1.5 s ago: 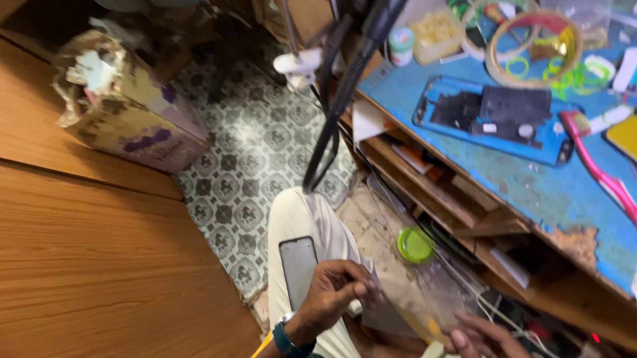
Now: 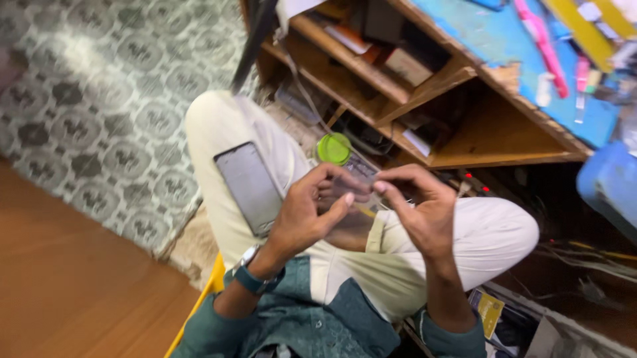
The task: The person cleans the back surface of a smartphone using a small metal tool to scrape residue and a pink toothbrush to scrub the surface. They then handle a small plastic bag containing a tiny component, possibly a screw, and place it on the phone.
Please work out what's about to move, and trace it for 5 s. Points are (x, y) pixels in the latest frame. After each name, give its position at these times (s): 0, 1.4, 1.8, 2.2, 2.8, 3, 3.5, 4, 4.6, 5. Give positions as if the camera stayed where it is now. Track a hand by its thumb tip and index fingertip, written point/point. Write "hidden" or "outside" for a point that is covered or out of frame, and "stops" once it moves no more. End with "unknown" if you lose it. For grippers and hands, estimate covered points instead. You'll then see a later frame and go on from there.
clear plastic sheet: (353, 211) (463, 114) (463, 103) (463, 74) (447, 79) (446, 81) (444, 80) (442, 79) (443, 83) (450, 81)
slim metal blade tool: hidden (535, 34) (574, 24) outside (545, 78) (552, 72) (561, 43) (552, 59) (551, 83) outside
left hand: (353, 197)/(356, 181) (484, 74)/(483, 49) (468, 72)/(484, 56) (480, 38)/(492, 23) (471, 57)/(483, 32) (471, 58)/(483, 29) (469, 53)/(472, 31) (468, 54)/(472, 29) (470, 56)/(474, 33) (478, 55)/outside
right hand: (378, 186)/(381, 174) (564, 60)/(561, 55) (595, 52)/(600, 55) (595, 37)/(604, 33) (523, 61)/(523, 51) (530, 54)/(524, 46) (534, 38)/(522, 30) (529, 52)/(517, 42) (530, 70)/(522, 61) (596, 67)/(579, 55)

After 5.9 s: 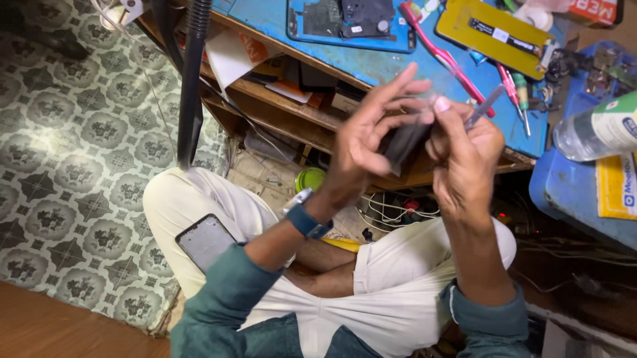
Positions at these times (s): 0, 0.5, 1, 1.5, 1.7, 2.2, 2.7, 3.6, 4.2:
clear plastic sheet: (413, 119) (384, 55) (383, 47) (383, 51) (376, 40) (388, 49) (385, 44) (398, 45) (399, 50)
slim metal blade tool: (480, 111) (447, 104) (495, 115) (480, 110) (471, 107) (476, 94) (466, 87) (465, 109) (446, 137)
left hand: (379, 173)/(406, 74) (397, 79)/(361, 25) (399, 73)/(405, 53) (394, 81)/(395, 63) (399, 78)/(403, 66) (397, 83)/(395, 85) (394, 85)/(391, 85) (397, 88)/(397, 81) (397, 97)/(400, 80)
right hand: (445, 103)/(436, 113) (430, 105)/(418, 101) (483, 101)/(489, 98) (467, 100)/(464, 92) (459, 96)/(452, 95) (457, 82)/(455, 88) (445, 83)/(441, 87) (451, 89)/(451, 70) (435, 115)/(432, 105)

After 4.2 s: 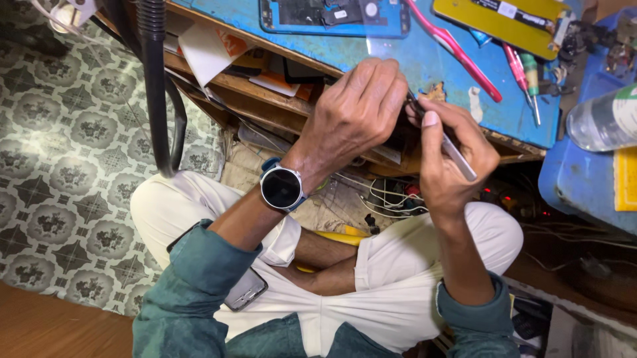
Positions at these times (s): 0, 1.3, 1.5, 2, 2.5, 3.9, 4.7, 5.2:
tiny clear plastic strip: hidden (320, 222) (315, 230) (309, 232) (314, 234) (318, 239) (306, 240) (301, 238)
left hand: (387, 95)/(389, 77) (307, 229)/(315, 220) (306, 240)/(308, 229) (300, 242)/(304, 227) (306, 243)/(308, 229) (310, 253)/(308, 241) (294, 248)/(297, 225) (293, 249)/(298, 230)
right hand: (431, 115)/(426, 104) (326, 218)/(326, 207) (320, 221)/(321, 214) (316, 230)/(316, 224) (319, 229)/(319, 224) (323, 233)/(327, 233) (336, 244)/(344, 239) (351, 206)/(346, 199)

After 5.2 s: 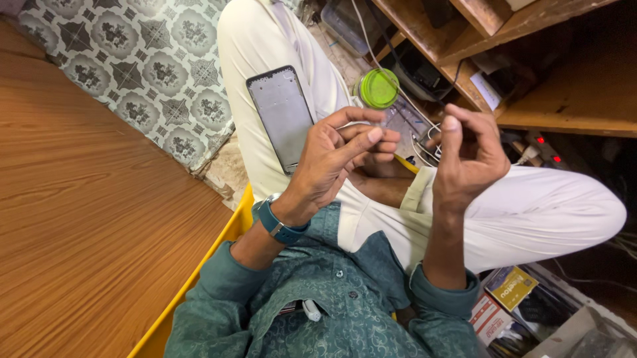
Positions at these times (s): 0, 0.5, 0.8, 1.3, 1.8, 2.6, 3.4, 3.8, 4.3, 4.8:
phone display panel with grey back: (282, 116) (282, 116) (282, 116) (288, 114) (303, 125) (300, 139) (287, 136) stops
tiny clear plastic strip: (384, 124) (391, 142) (385, 139) (411, 113) (413, 109) (388, 120) (375, 116) (377, 124) (381, 124) (385, 123)
left hand: (372, 132)/(382, 117) (377, 140)/(386, 135) (377, 139)/(383, 133) (292, 100)/(239, 55) (284, 91)/(275, 67) (297, 97)/(293, 83) (371, 122)/(367, 118) (371, 123)/(366, 119) (371, 129)/(374, 117) (374, 133)/(381, 114)
right hand: (449, 116)/(450, 106) (397, 145)/(406, 131) (394, 137)/(398, 133) (423, 118)/(426, 105) (419, 113)/(416, 108) (394, 124)/(402, 120) (383, 124)/(388, 112) (384, 127)/(386, 119) (387, 125)/(393, 116) (392, 122)/(398, 117)

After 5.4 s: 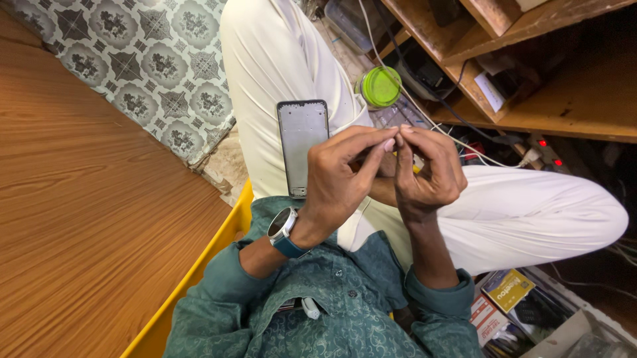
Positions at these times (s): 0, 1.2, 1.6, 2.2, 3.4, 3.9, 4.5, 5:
phone display panel with grey back: (301, 145) (301, 145) (301, 145) (301, 160) (416, 209) (417, 201) (413, 199) (421, 199)
tiny clear plastic strip: (396, 134) (390, 122) (386, 127) (332, 113) (445, 163) (431, 159) (425, 154) hidden
left hand: (385, 145)/(393, 126) (382, 121)/(383, 116) (359, 110)/(364, 101) (317, 133)/(304, 107) (414, 168)/(417, 166) (412, 167)/(414, 167) (409, 166)/(411, 164) (412, 157)/(410, 161)
right hand: (401, 134)/(409, 129) (398, 130)/(401, 121) (403, 129)/(404, 125) (338, 118)/(340, 111) (441, 167)/(454, 169) (430, 163)/(439, 165) (428, 170)/(431, 157) (434, 169)/(441, 154)

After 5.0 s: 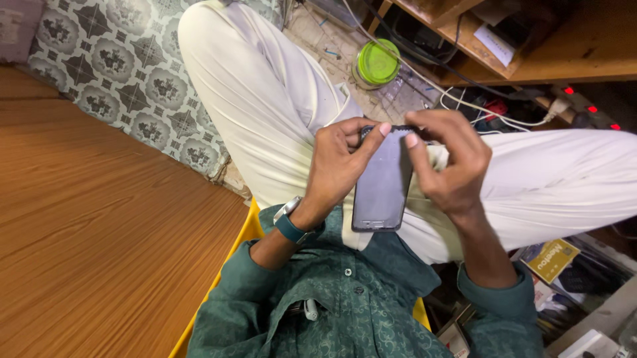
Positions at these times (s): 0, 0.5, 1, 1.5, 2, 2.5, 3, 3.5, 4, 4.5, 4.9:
phone display panel with grey back: (384, 179) (393, 183) (398, 176) (377, 179) (436, 271) (437, 288) (453, 261) (419, 106) (400, 112) (400, 108) (405, 106)
tiny clear plastic strip: hidden hidden hidden hidden hidden hidden hidden (463, 60) (420, 68) (442, 78) (435, 77)
left hand: (385, 129)/(388, 132) (392, 132)/(394, 137) (399, 142)/(397, 126) (387, 140)/(391, 109) (458, 287)/(465, 255) (459, 282)/(470, 257) (476, 231)/(484, 202) (430, 70)/(436, 57) (422, 96)/(426, 82) stops
right hand: (406, 138)/(409, 120) (404, 138)/(403, 130) (412, 131)/(414, 122) (388, 108)/(391, 92) (253, 207)/(237, 218) (378, 48)/(407, 20) (412, 45)/(441, 18) (468, 66)/(474, 51) (442, 84)/(425, 63) (450, 79)/(457, 65) (437, 82)/(444, 74)

